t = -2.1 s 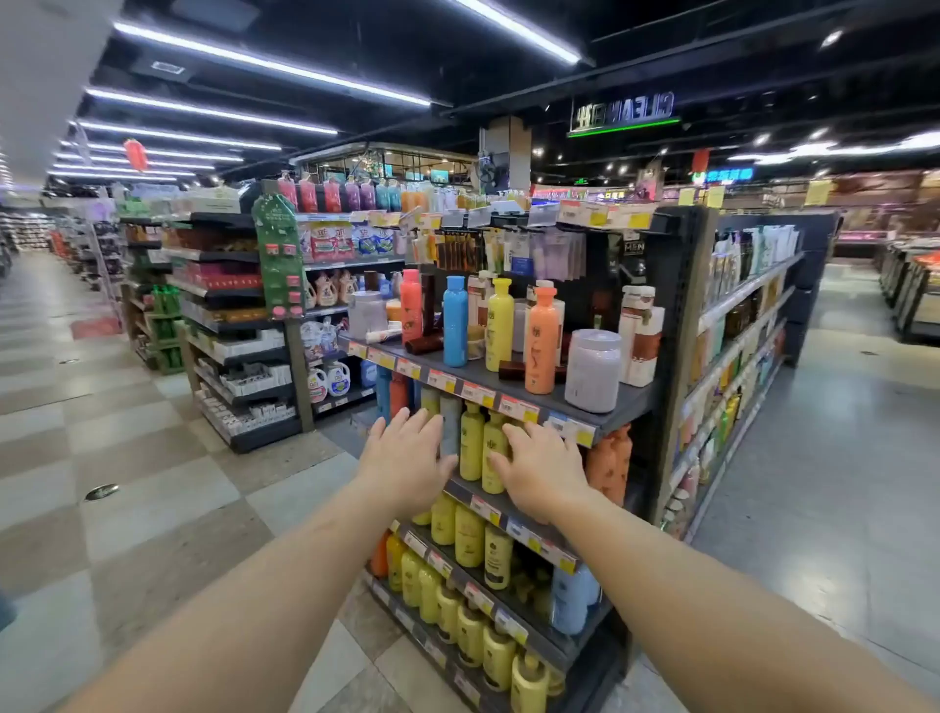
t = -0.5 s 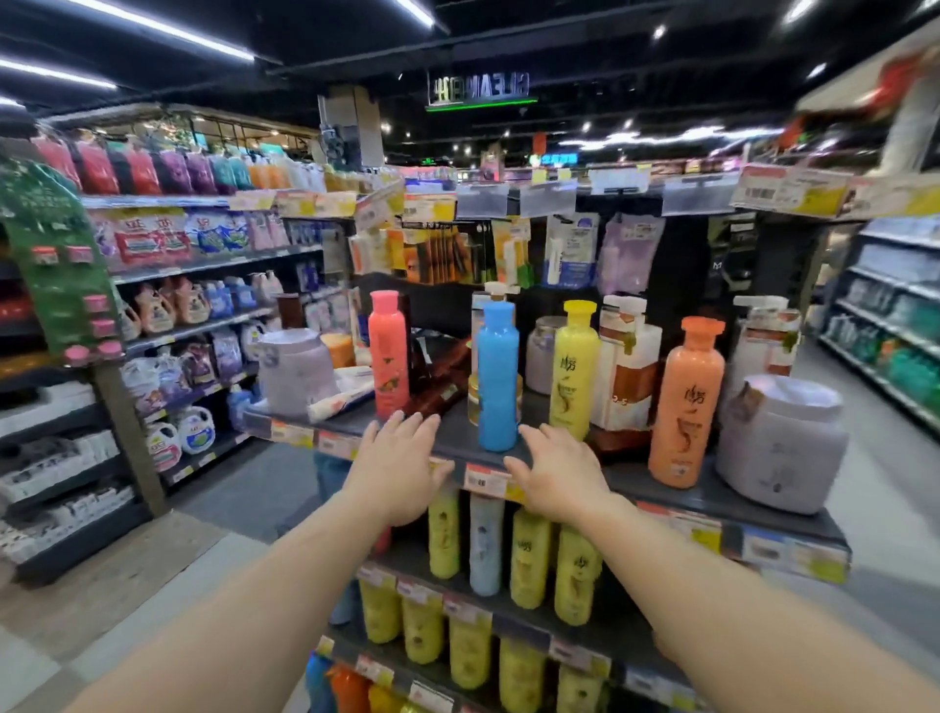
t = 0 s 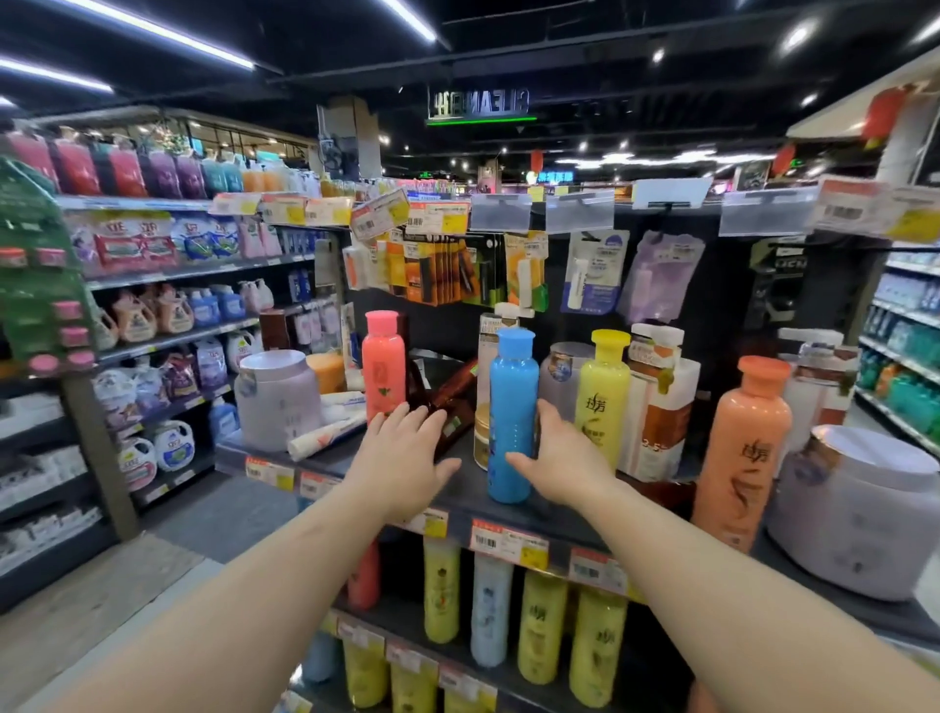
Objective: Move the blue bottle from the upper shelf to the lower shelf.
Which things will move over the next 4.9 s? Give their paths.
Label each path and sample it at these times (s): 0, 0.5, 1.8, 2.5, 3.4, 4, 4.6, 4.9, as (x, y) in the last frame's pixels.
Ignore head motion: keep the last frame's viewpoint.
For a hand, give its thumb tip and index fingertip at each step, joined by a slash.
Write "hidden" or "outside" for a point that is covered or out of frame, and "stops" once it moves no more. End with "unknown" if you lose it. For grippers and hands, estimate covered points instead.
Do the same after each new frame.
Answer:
blue shampoo bottle: (511, 418) (511, 416) (350, 560) (255, 561) (265, 521) (271, 518) stops
left hand: (459, 450)/(442, 399) (471, 445)/(458, 397) (290, 579)/(311, 519) (213, 564)/(231, 519) (219, 541)/(239, 503) (224, 543)/(244, 508) stops
right hand: (506, 452)/(531, 394) (483, 434)/(526, 392) (316, 576)/(365, 539) (223, 583)/(269, 550) (245, 532)/(285, 512) (257, 531)/(294, 510) (267, 530)/(301, 511) (269, 531)/(297, 522)

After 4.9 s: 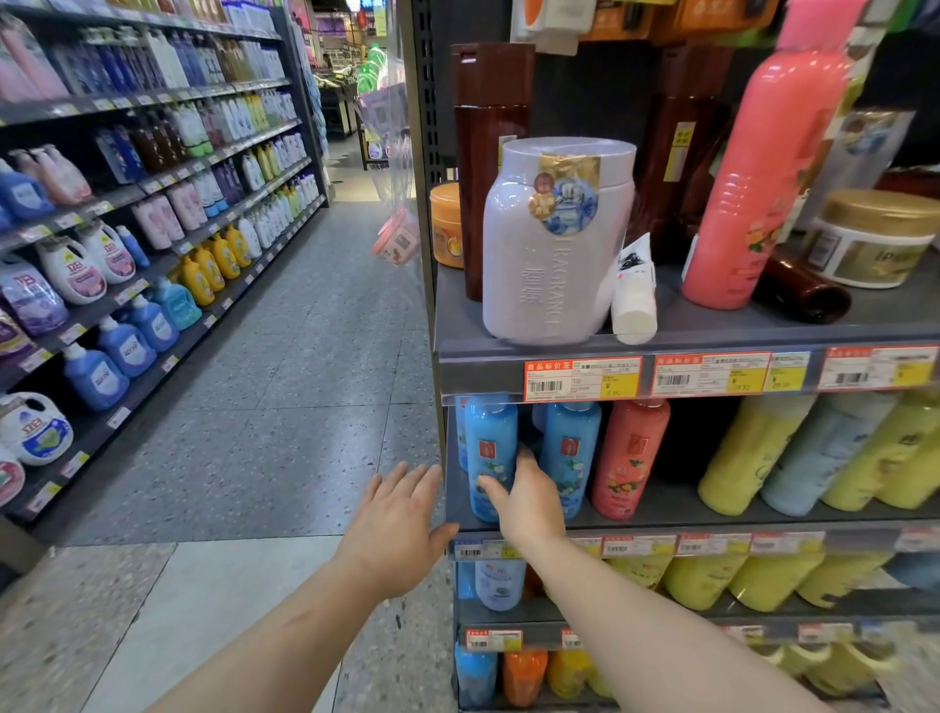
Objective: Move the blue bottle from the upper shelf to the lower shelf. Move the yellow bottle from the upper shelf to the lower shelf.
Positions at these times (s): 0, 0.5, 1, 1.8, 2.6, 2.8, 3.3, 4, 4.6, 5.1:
left hand: (457, 511)/(438, 453) (464, 505)/(442, 446) (532, 519)/(509, 450) outside/(939, 384) outside outside outside outside outside outside
right hand: (483, 472)/(506, 447) (486, 470)/(505, 442) (560, 489)/(581, 451) outside outside outside outside outside outside outside

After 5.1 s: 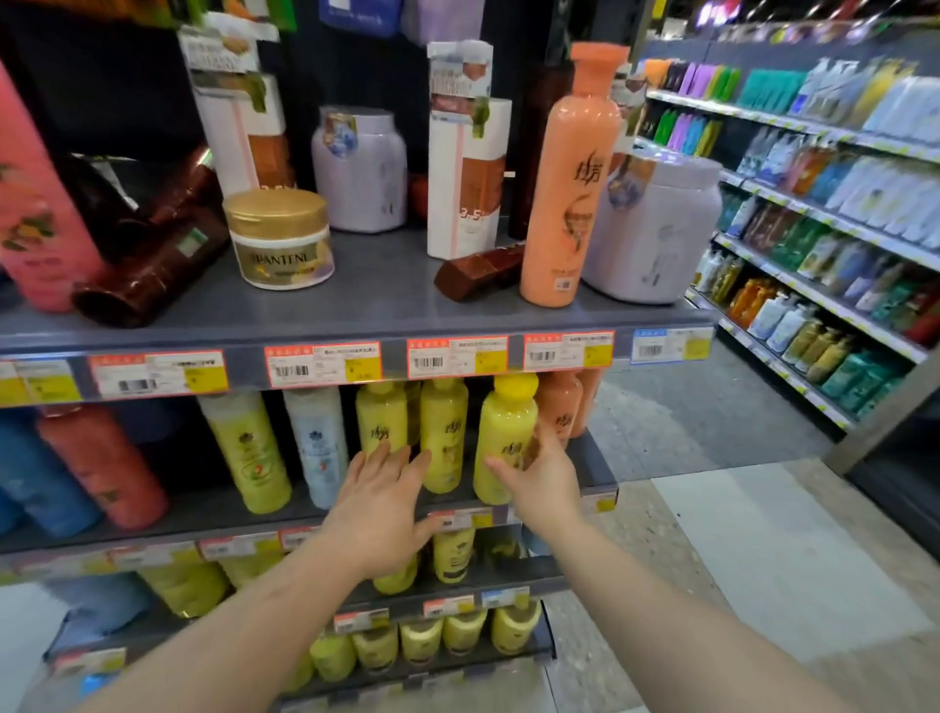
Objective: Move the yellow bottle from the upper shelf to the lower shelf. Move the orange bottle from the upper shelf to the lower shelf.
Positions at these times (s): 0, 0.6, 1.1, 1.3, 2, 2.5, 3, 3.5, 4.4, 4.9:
orange shampoo bottle: (573, 179) (573, 179) (573, 179) (573, 179) (573, 179) (572, 181) (593, 147) (739, 345) (619, 418) (621, 406)
left hand: (446, 510)/(428, 437) (456, 495)/(437, 426) (462, 489)/(440, 417) (472, 464)/(450, 404) (493, 283)/(456, 208) (574, 227)/(549, 114) (600, 174)/(586, 99) (720, 397)/(717, 299) (619, 437)/(587, 397) (623, 436)/(580, 391)
right hand: (485, 457)/(517, 415) (479, 437)/(507, 410) (497, 456)/(528, 413) (501, 458)/(524, 401) (574, 231)/(637, 173) (564, 271)/(623, 193) (588, 242)/(621, 151) (759, 410)/(736, 361) (622, 444)/(611, 411) (611, 441)/(609, 407)

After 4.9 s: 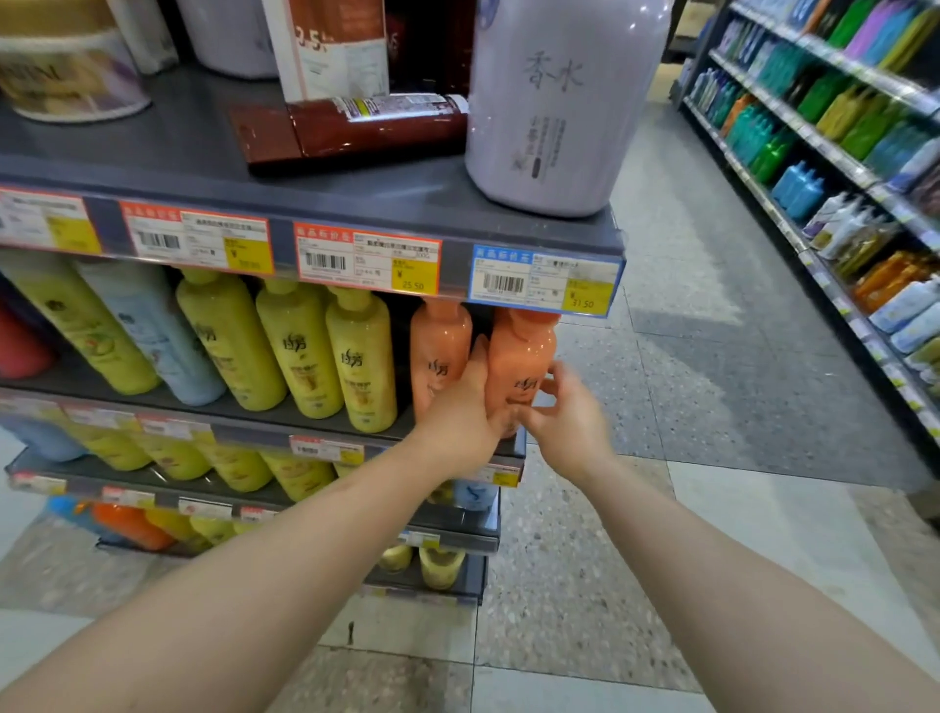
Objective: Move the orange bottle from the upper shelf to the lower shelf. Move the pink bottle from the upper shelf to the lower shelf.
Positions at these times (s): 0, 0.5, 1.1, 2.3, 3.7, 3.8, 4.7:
orange shampoo bottle: (519, 368) (508, 373) (501, 369) (505, 396) stops
left hand: (519, 407)/(488, 338) (458, 415)/(450, 395) (457, 408)/(417, 392) (145, 402)/(129, 351) outside outside outside
right hand: (508, 409)/(524, 367) (502, 406)/(514, 366) (492, 403)/(508, 360) (220, 392)/(264, 315) unknown

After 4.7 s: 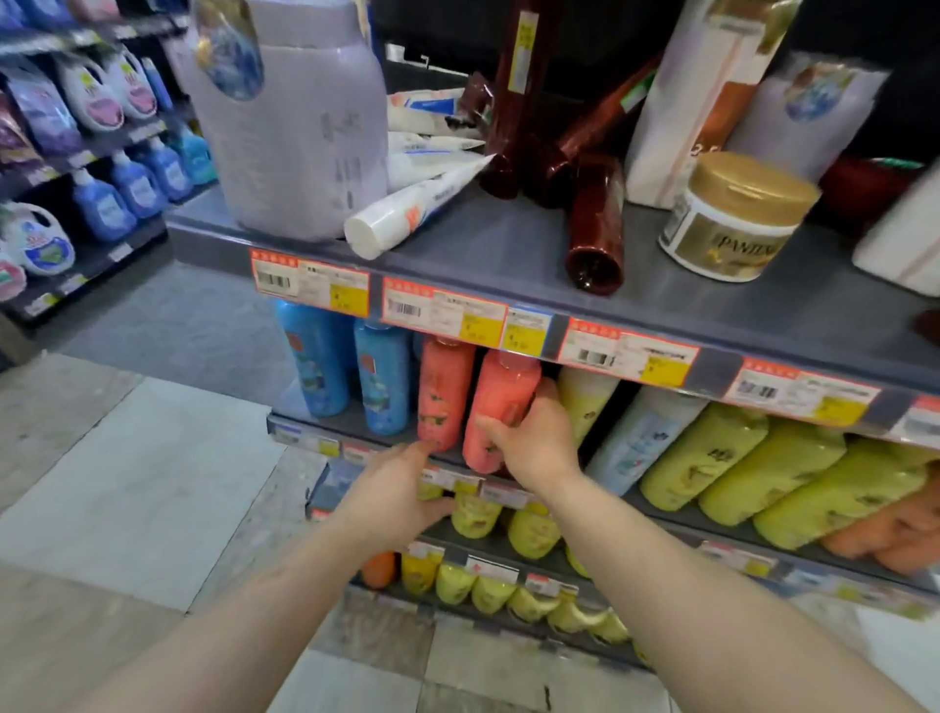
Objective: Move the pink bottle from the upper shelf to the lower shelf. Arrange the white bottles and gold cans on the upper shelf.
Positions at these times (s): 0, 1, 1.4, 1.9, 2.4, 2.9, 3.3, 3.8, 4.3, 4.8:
gold-lidded Pantene jar: (736, 216) (736, 216) (736, 216) (736, 216) (736, 216) (736, 216) (736, 216) (740, 226) (781, 236) (831, 235)
white and brown pump bottle: (908, 235) (908, 235) (908, 235) (908, 235) (908, 235) (908, 235) (908, 235) (908, 235) (921, 190) (921, 196)
left hand: (464, 503)/(444, 439) (470, 477)/(453, 420) (453, 474)/(440, 412) (435, 476)/(419, 408) (503, 342)/(479, 225) (622, 265)/(612, 138) (762, 238)/(760, 134) (832, 252)/(751, 150) (853, 257)/(787, 168) (888, 255)/(832, 165)
right hand: (475, 418)/(512, 392) (483, 438)/(509, 419) (482, 428)/(508, 414) (477, 450)/(515, 419) (524, 314)/(571, 250) (658, 262)/(723, 202) (870, 267)/(927, 215) outside outside outside

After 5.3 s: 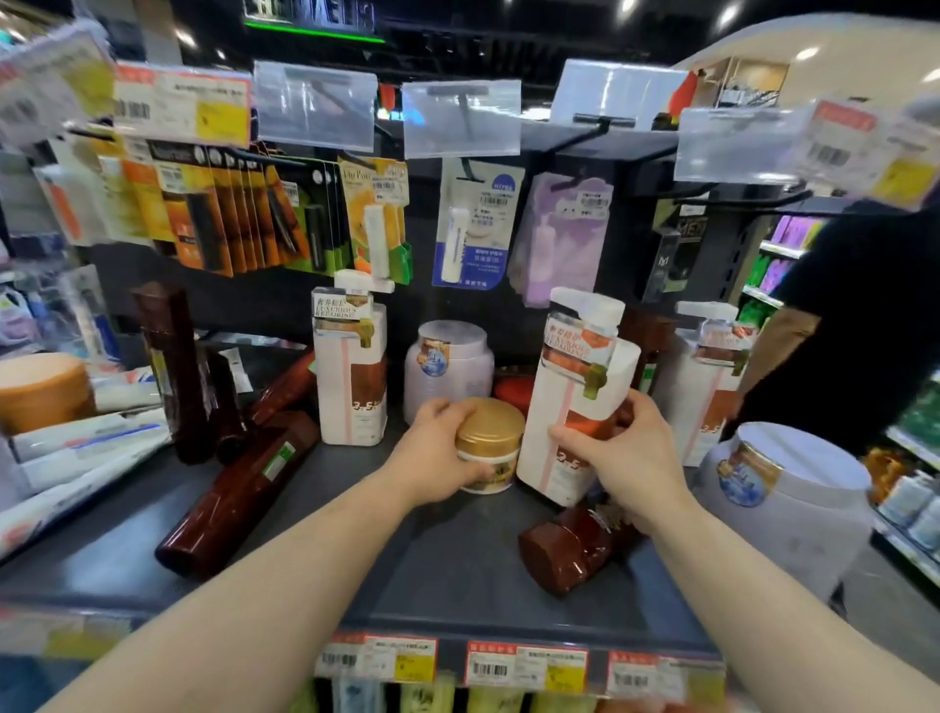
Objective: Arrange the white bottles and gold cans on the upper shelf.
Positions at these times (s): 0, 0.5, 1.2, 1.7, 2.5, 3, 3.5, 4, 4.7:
white and brown pump bottle: (576, 398) (550, 410) (329, 408) (341, 399) (334, 386) (321, 397) stops
large lavender jar: (786, 504) (786, 504) (786, 504) (786, 504) (786, 504) (786, 504) (786, 504) (759, 515) (687, 451)
left hand: (494, 473)/(473, 400) (472, 457)/(451, 390) (306, 479)/(309, 401) (334, 449)/(321, 381) (316, 466)/(308, 414) (402, 613)/(353, 485) (623, 638)/(564, 502) (624, 527)/(592, 449) (746, 496)/(671, 376)
right hand: (548, 430)/(603, 389) (527, 443)/(573, 396) (280, 444)/(336, 392) (307, 428)/(348, 373) (315, 482)/(379, 421) (426, 618)/(484, 515) (719, 637)/(752, 559) (768, 489)/(835, 410) (725, 444)/(721, 348)

